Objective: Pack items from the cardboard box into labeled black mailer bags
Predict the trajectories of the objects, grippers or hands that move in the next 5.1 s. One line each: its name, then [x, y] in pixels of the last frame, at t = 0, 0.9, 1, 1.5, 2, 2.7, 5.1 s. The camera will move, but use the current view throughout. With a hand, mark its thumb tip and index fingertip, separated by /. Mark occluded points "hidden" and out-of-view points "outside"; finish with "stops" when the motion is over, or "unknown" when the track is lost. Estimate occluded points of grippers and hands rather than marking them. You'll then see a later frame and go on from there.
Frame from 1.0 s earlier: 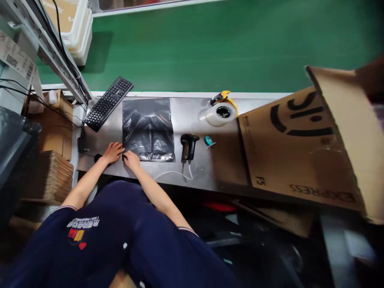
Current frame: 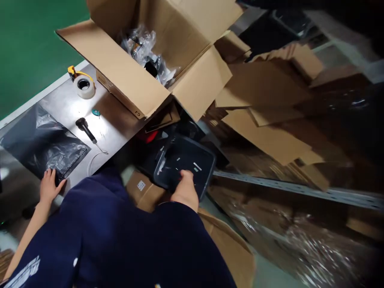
black mailer bag: [45, 144] [45, 144] [45, 144] [58, 170] [55, 159] [55, 157] hidden
left hand: [64, 180]/[54, 170] [67, 207]/[60, 192] [68, 208]/[61, 193] [57, 207]/[61, 202] [23, 174]/[30, 179] [49, 161]/[41, 155] outside

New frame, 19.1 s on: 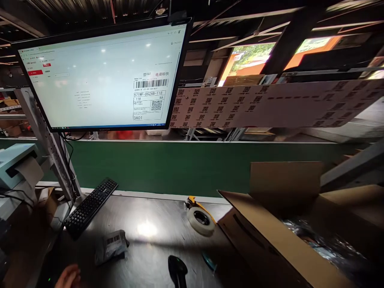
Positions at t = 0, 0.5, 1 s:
black handheld barcode scanner: [178, 271] [164, 268] [153, 265]

